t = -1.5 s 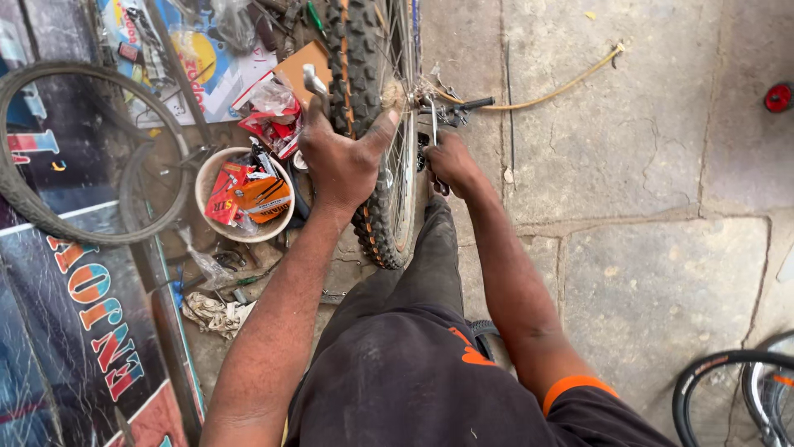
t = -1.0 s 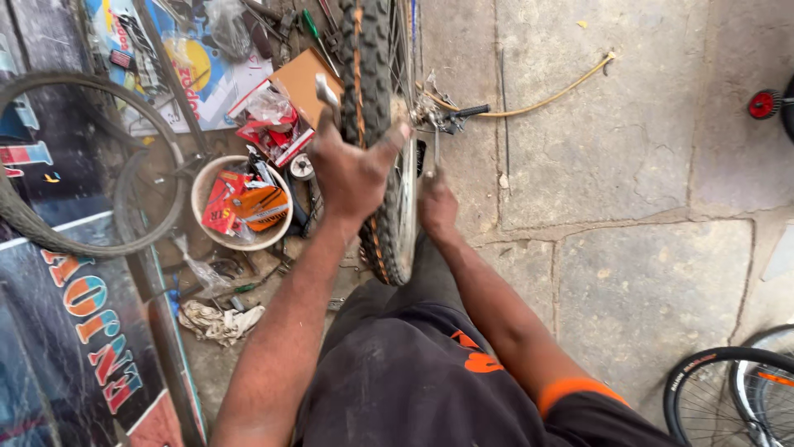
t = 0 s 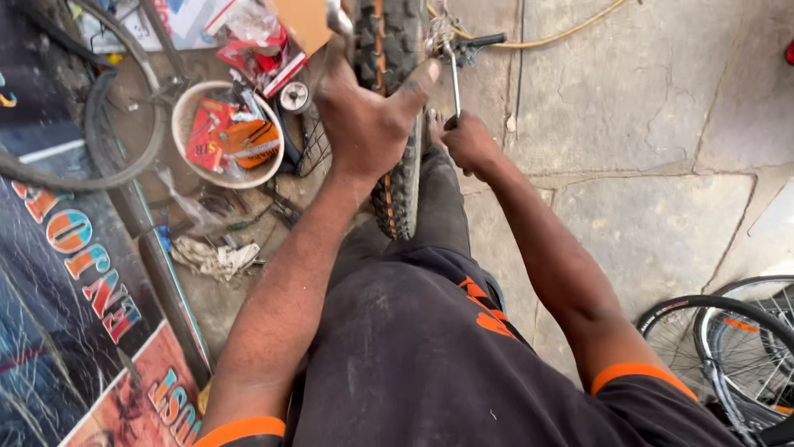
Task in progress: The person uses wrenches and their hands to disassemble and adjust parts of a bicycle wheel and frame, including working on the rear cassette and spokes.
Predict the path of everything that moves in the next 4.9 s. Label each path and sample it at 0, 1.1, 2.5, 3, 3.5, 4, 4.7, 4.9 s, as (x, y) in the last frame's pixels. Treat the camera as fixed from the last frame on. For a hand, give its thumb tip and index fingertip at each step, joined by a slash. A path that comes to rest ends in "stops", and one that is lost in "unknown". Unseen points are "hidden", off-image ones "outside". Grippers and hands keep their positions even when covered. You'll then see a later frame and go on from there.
silver open-ended wrench: (337, 22) outside (286, 376) (297, 341) (332, 363) (414, 308) (389, 338) (388, 313)
metal ring spanner: (455, 87) (435, 67) (466, 249) (449, 252) (527, 215) (637, 194) (526, 206) (459, 244)
bicycle wheel with knobby orange-striped tire: (397, 68) outside (410, 152) stops
left hand: (428, 60)/(380, 30) outside (296, 367)/(291, 365) (305, 343)/(308, 347) (345, 354)/(348, 358) (427, 313)/(419, 313) (401, 324)/(405, 324) (394, 304)/(403, 297)
right hand: (440, 124)/(444, 126) (422, 74)/(428, 80) (480, 261)/(471, 259) (458, 262)/(451, 259) (540, 229)/(531, 226) (638, 213)/(625, 208) (543, 216)/(536, 209) (479, 251)/(472, 244)

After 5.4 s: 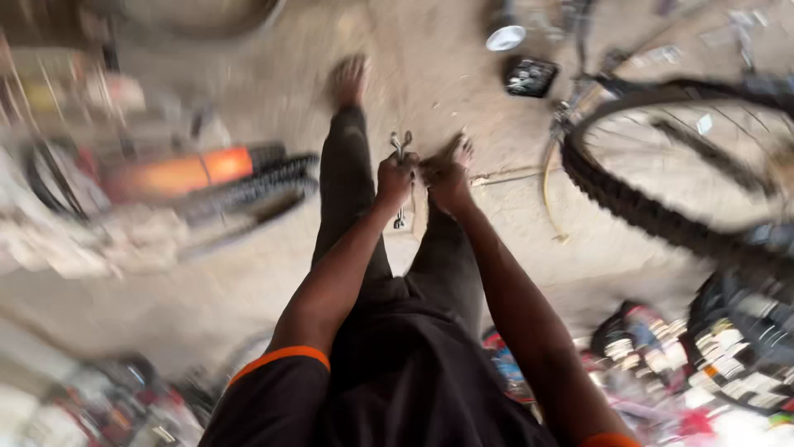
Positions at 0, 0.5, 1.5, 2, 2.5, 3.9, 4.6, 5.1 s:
silver open-ended wrench: (399, 168) (370, 240) (391, 378) (378, 395) (359, 398) (249, 394) (250, 390) (194, 429)
metal ring spanner: (404, 161) (390, 246) (392, 375) (378, 393) (360, 396) (247, 392) (250, 389) (198, 428)
left hand: (414, 167)/(416, 171) (361, 216)/(369, 214) (404, 376)/(397, 372) (383, 393)/(389, 392) (362, 395)/(370, 394) (242, 385)/(243, 383) (245, 388)/(249, 385) (200, 429)/(203, 425)
right hand: (430, 178)/(426, 171) (534, 248)/(531, 242) (503, 279)/(501, 271) (460, 330)/(457, 320) (395, 288)/(399, 292) (196, 279)/(188, 274) (219, 335)/(216, 333) (312, 434)/(316, 429)

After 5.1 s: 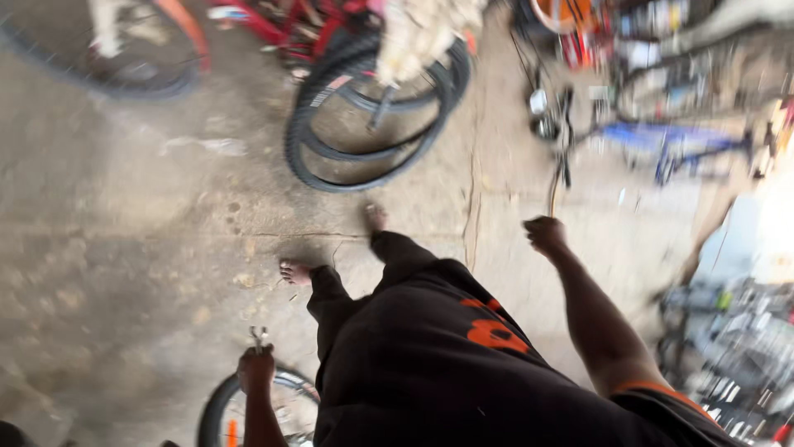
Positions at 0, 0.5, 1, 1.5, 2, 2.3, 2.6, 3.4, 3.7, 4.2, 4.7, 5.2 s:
silver open-ended wrench: (257, 344) (349, 245) (414, 163) (488, 70) (497, 57) (531, 13) (537, 6) outside outside outside (499, 24) (499, 9)
metal ring spanner: (263, 344) (344, 251) (417, 165) (460, 110) (500, 59) (533, 15) (539, 8) outside outside hidden hidden hidden
left hand: (273, 338)/(266, 346) (363, 247)/(357, 251) (427, 170)/(415, 175) (499, 74)/(482, 76) (510, 56)/(496, 63) (543, 17)/(532, 28) (549, 10)/(535, 18) outside outside outside (500, 21)/(496, 26) (503, 7)/(497, 12)
right hand: (519, 223)/(519, 223) (546, 245)/(546, 241) (566, 223)/(559, 223) (621, 139)/(616, 139) (623, 67)/(619, 70) (630, 20)/(625, 22) (630, 22)/(625, 22) (641, 27)/(635, 26) outside (531, 3)/(526, 5) (488, 9)/(487, 10) outside

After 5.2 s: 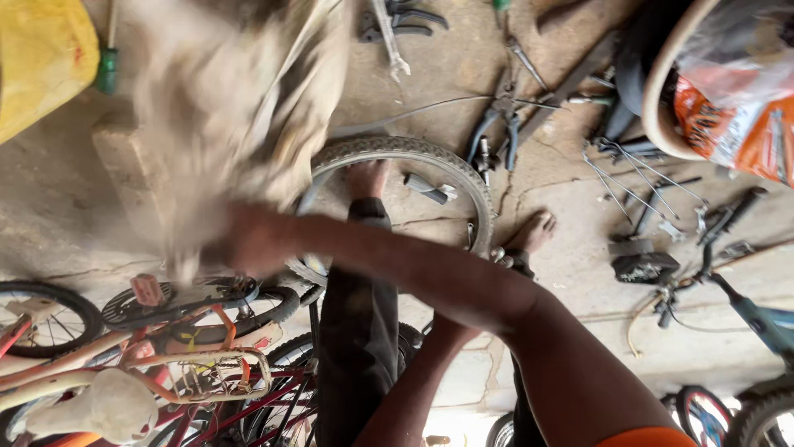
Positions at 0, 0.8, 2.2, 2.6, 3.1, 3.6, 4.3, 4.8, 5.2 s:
silver open-ended wrench: (494, 258) (487, 267) (496, 281) (491, 284) (478, 258) (493, 250) (499, 245) (486, 245) (480, 253)
metal ring spanner: hidden (491, 270) (499, 285) (494, 287) (482, 261) (496, 253) (503, 247) (489, 248) (484, 255)
dirty off-white rag: (254, 118) (300, 105) stops
white bucket with red and orange packets: (732, 81) (732, 81) (732, 81) (672, 121) (658, 128) (628, 149) outside stops
left hand: (490, 286)/(481, 282) (485, 285)/(475, 281) (491, 291)/(483, 283) (491, 295)/(481, 283) (480, 272)/(470, 264) (493, 267)/(484, 258) (499, 257)/(490, 251) (486, 257)/(477, 251) (481, 263)/(473, 256)
right hand: (237, 252)/(214, 242) outside (544, 146)/(543, 127) (641, 107)/(636, 107) (576, 180)/(571, 176) (523, 195)/(522, 186) (690, 75)/(669, 70) (605, 29)/(601, 38) unknown

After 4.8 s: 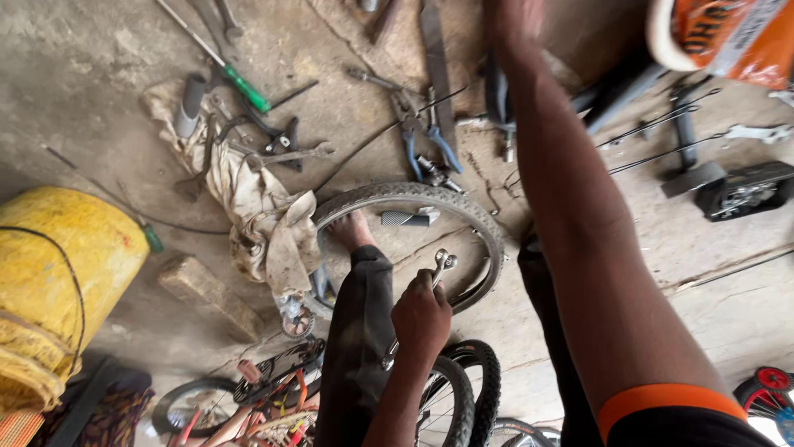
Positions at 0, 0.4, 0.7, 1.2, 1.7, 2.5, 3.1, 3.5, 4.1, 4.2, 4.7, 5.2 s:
silver open-ended wrench: (438, 272) (439, 280) (435, 308) outside outside hidden hidden hidden hidden hidden hidden hidden
metal ring spanner: (443, 273) (444, 281) (478, 367) outside outside hidden hidden hidden hidden hidden hidden hidden
left hand: (440, 284)/(432, 280) (441, 291)/(434, 285) (458, 310)/(450, 302) outside outside unknown

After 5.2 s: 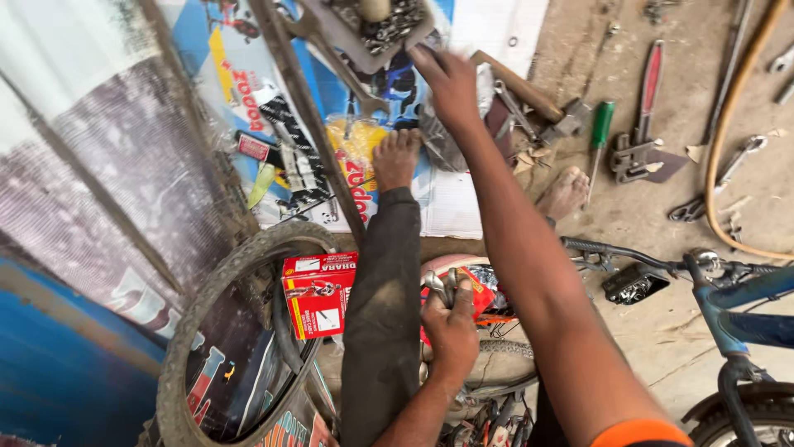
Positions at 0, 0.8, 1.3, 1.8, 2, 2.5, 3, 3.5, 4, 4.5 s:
silver open-ended wrench: (443, 292) (437, 377) hidden outside outside outside outside outside outside outside
metal ring spanner: (452, 292) (444, 399) outside outside outside outside outside outside outside outside
small oil bottle with red cap: (375, 9) outside outside outside outside outside outside outside (404, 376) hidden
left hand: (466, 283)/(469, 293) (460, 328)/(460, 323) unknown
right hand: (415, 59)/(428, 65) outside outside outside outside outside outside outside outside outside

